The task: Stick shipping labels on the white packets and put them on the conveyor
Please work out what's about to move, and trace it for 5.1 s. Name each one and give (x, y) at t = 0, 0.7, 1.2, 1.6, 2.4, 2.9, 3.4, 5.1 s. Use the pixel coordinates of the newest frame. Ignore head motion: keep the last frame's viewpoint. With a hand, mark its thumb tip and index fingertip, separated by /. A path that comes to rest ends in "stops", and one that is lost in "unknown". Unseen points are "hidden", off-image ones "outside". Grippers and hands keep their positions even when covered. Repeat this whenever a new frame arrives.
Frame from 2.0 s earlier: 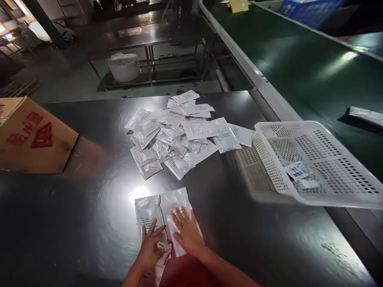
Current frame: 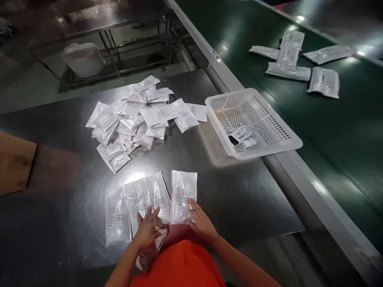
strip of shipping labels: (152, 247) (152, 240) (152, 235) (164, 241) (178, 226) (173, 239) (194, 218) hidden
white packet: (159, 197) (148, 201) stops
white packet: (183, 197) (167, 197) stops
white packet: (159, 115) (163, 112) (191, 194) (187, 196) (197, 193) (197, 193) (196, 192) hidden
white packet: (184, 115) (184, 115) (184, 115) (184, 115) (184, 115) (218, 182) (213, 181) hidden
white packet: (197, 112) (197, 112) (197, 112) (197, 112) (197, 112) (197, 112) (197, 112) (187, 137)
right hand: (191, 220)/(186, 210) (153, 121)/(152, 114) (184, 182)/(184, 178) (183, 198)/(187, 182) (183, 132)/(184, 123) (217, 212)/(213, 202) (208, 195)/(204, 182) (192, 141)/(195, 141)

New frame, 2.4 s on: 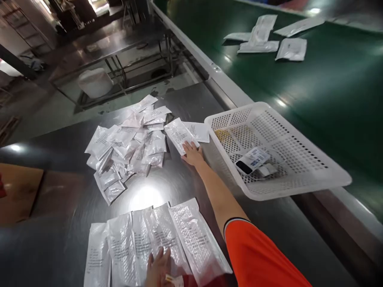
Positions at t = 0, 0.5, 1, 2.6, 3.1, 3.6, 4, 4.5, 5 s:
strip of shipping labels: (175, 281) outside (193, 278) hidden outside outside outside outside outside
white packet: (181, 136) (225, 224) (217, 222) hidden (227, 247) (227, 247) (225, 242) (231, 240) (231, 240)
white packet: (197, 132) (197, 132) (197, 132) (185, 161) outside (267, 247) (272, 245) (279, 245) (277, 246)
left hand: outside/(174, 280) (169, 284)/outside (193, 284)/outside unknown
right hand: (181, 154)/(182, 144) (226, 267)/(220, 250) (213, 240)/(207, 220) (192, 165)/(195, 165) outside (281, 255)/(282, 241) (234, 283)/(224, 254) (260, 261)/(252, 238) outside

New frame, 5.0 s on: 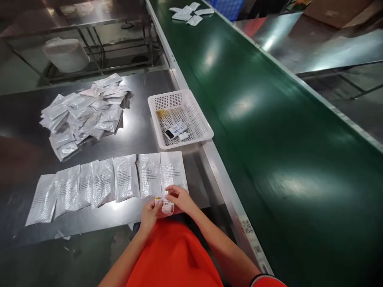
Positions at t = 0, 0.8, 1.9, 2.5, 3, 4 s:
strip of shipping labels: (165, 206) (183, 223) (150, 199) (132, 220) (120, 219) (126, 209)
left hand: (162, 200)/(165, 203) (188, 240)/(187, 236) (145, 192)/(148, 197) (138, 236)/(142, 230) (120, 236)/(127, 229) (121, 207)/(129, 210)
right hand: (166, 193)/(165, 192) (169, 165)/(171, 157) (146, 180)/(147, 182) (141, 177)/(143, 165) (140, 189)/(142, 181) (123, 167)/(123, 170)

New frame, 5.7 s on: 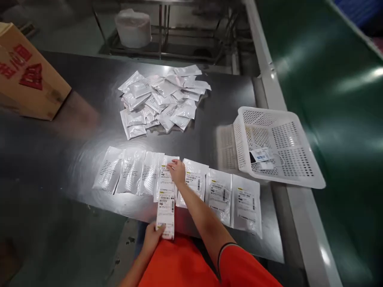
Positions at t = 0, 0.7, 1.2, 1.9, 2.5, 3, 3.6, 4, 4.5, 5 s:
strip of shipping labels: (166, 217) (141, 217) (125, 221) (129, 198) (143, 205) (132, 209) (119, 214) (112, 221) (113, 202) (118, 205)
left hand: (167, 225)/(168, 229) (140, 232)/(144, 228) unknown
right hand: (169, 165)/(168, 166) (165, 179)/(167, 171) (126, 214)/(128, 211) (149, 182)/(151, 172) (146, 193)/(148, 192) (157, 163)/(157, 166) (141, 176)/(146, 165) (122, 196)/(124, 192) (118, 186)/(119, 188) (133, 156)/(135, 155)

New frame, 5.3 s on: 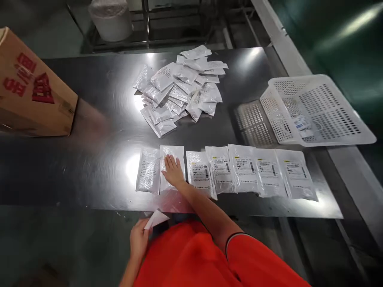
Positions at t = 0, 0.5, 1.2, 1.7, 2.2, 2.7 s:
strip of shipping labels: (156, 220) (136, 215) (132, 225) (144, 221) (141, 203) (127, 214)
left hand: (150, 225)/(155, 224) (120, 226)/(131, 219) (133, 231)/(124, 202) (139, 209)/(137, 219) (139, 208)/(143, 210) (122, 226)/(126, 223)
right hand: (162, 168)/(163, 157) (157, 187)/(159, 178) (135, 224)/(143, 203) (145, 204)/(144, 205) (151, 157)/(151, 158) (140, 171)/(141, 161)

